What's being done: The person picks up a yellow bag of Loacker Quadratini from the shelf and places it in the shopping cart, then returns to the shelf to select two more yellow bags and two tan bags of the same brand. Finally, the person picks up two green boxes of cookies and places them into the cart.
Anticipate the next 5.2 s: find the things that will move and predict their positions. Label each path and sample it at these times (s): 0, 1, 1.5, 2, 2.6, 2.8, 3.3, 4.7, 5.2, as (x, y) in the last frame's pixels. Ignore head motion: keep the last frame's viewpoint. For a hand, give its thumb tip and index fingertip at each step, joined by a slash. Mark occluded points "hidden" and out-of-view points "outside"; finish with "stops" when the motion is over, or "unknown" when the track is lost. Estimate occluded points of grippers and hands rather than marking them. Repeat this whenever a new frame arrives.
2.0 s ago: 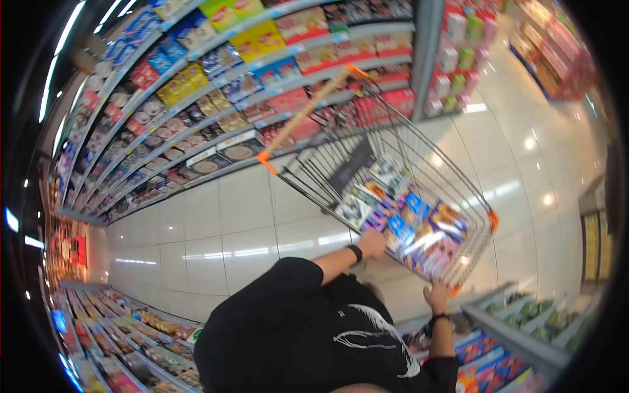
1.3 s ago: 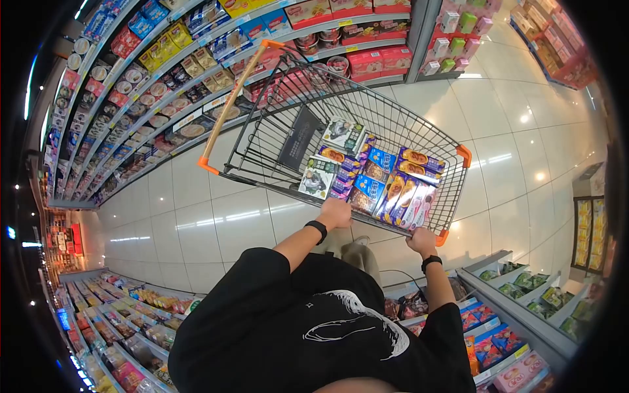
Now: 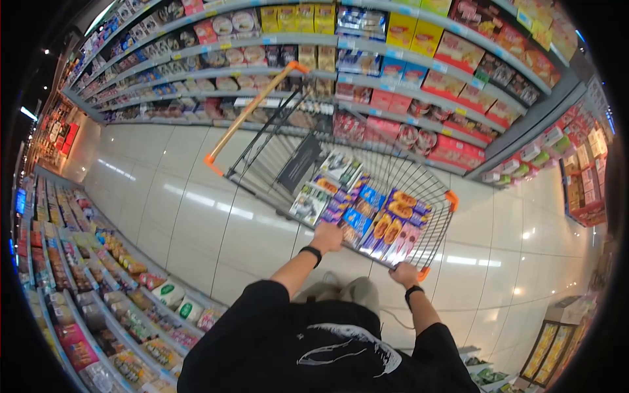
shopping cart with orange handle: (339, 182) (307, 156) (275, 155) (238, 146) (208, 141) (198, 137) (185, 128) (149, 114) (151, 113)
stack of green and white cookie boxes: (310, 203) (310, 203) (310, 203) (310, 203) (310, 203) (310, 203) (310, 203) (173, 160) (165, 154)
left hand: (337, 246)/(333, 241) (316, 225)/(309, 220) (292, 207)/(284, 205) (255, 192)/(254, 192) (216, 178)/(216, 177) (204, 173)/(203, 172) (167, 157)/(166, 163) (140, 144)/(137, 151) (140, 142)/(137, 147)
right hand: (390, 271)/(396, 272) (374, 234)/(380, 232) (350, 211)/(357, 210) (315, 200)/(321, 196) (270, 185)/(280, 183) (258, 180)/(268, 177) (240, 171)/(245, 171) (170, 151)/(178, 143) (164, 145)/(170, 141)

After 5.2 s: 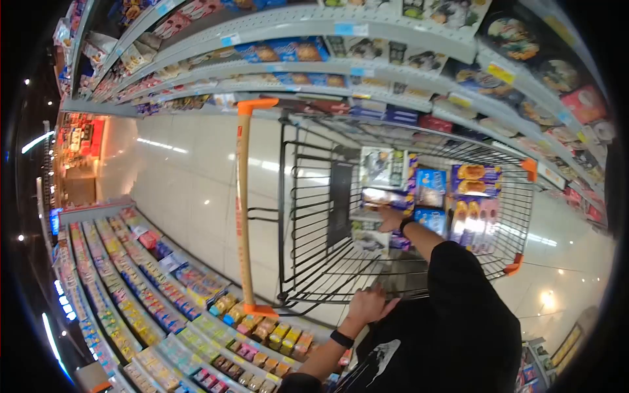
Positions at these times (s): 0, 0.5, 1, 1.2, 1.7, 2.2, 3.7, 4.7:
shopping cart with orange handle: (393, 206) (364, 260) (336, 271) (336, 271) (355, 229) (391, 207) (473, 229) (473, 229)
stack of green and white cookie boxes: (371, 236) (349, 266) (185, 352) (175, 319) (182, 181) (228, 180) (338, 14) outside
left hand: (398, 299)/(378, 299) (345, 329)/(344, 322) (202, 344)/(173, 337) (188, 310)/(171, 298) (167, 193)/(161, 174) (214, 150)/(239, 137) (299, 14)/outside (319, 3)/outside
right hand: (379, 231)/(379, 210) (380, 281)/(368, 254) (207, 358)/(170, 349) (182, 330)/(148, 319) (239, 272)/(247, 250) (249, 277)/(256, 291) (346, 98)/(401, 86) (371, 6)/outside

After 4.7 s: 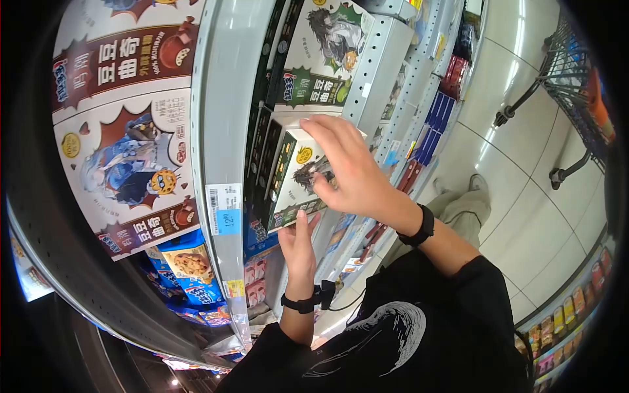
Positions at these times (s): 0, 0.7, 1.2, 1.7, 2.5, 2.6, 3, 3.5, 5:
stack of green and white cookie boxes: (300, 172) (296, 173) (288, 190) (290, 183) (302, 171) (303, 170) (303, 165) (299, 159) (292, 156)
row of green and white cookie boxes: (324, 54) (324, 54) (324, 54) (324, 54) (325, 93) (325, 98) (321, 87) (321, 90) (313, 48)
left hand: (302, 213)/(297, 199) (298, 223)/(279, 205) (302, 223)/(246, 208) (302, 206)/(251, 174) (303, 207)/(254, 173) (303, 207)/(254, 173) (300, 203)/(254, 164) (294, 192)/(249, 156) (288, 183)/(245, 153)
right hand: (325, 172)/(309, 126) (321, 173)/(303, 123) (321, 155)/(272, 131) (310, 149)/(280, 134) (298, 108)/(286, 90) (307, 90)/(310, 75) (284, 78)/(293, 63) (274, 84)/(270, 69) (285, 73)/(246, 65)

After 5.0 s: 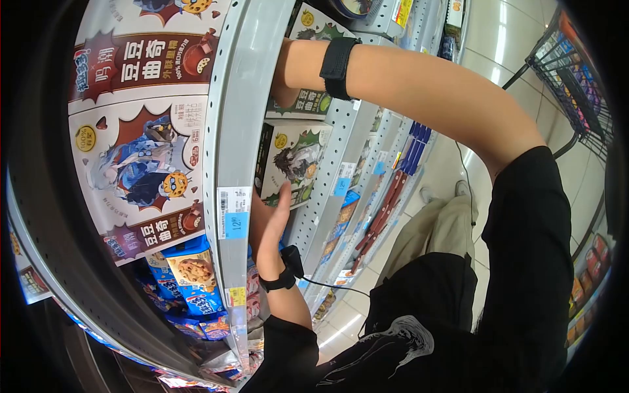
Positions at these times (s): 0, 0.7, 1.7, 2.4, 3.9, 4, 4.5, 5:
row of green and white cookie boxes: (310, 64) (303, 98) (316, 69) stops
left hand: (288, 190)/(246, 162) (281, 185)/(244, 161) (334, 230)/(312, 207) unknown
right hand: (285, 87)/(247, 78) (277, 95)/(268, 88) (523, 170)/(520, 124) unknown

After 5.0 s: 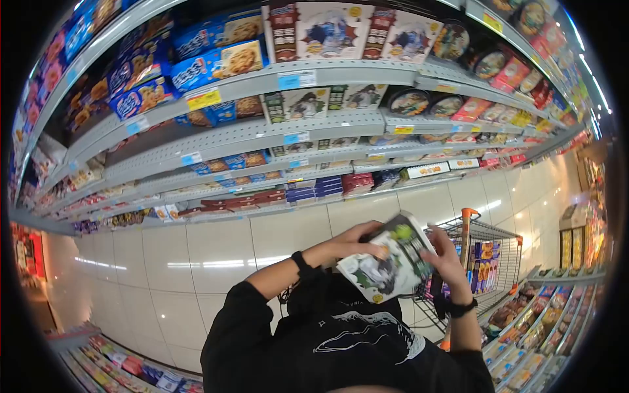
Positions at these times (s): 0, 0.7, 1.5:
stack of green and white cookie boxes: (386, 260) (340, 183) (324, 196)
left hand: (380, 253)/(387, 229) (307, 179)/(312, 177) (306, 182)/(303, 184)
right hand: (421, 255)/(430, 228) (366, 162)/(360, 163) (366, 98)/(365, 90)

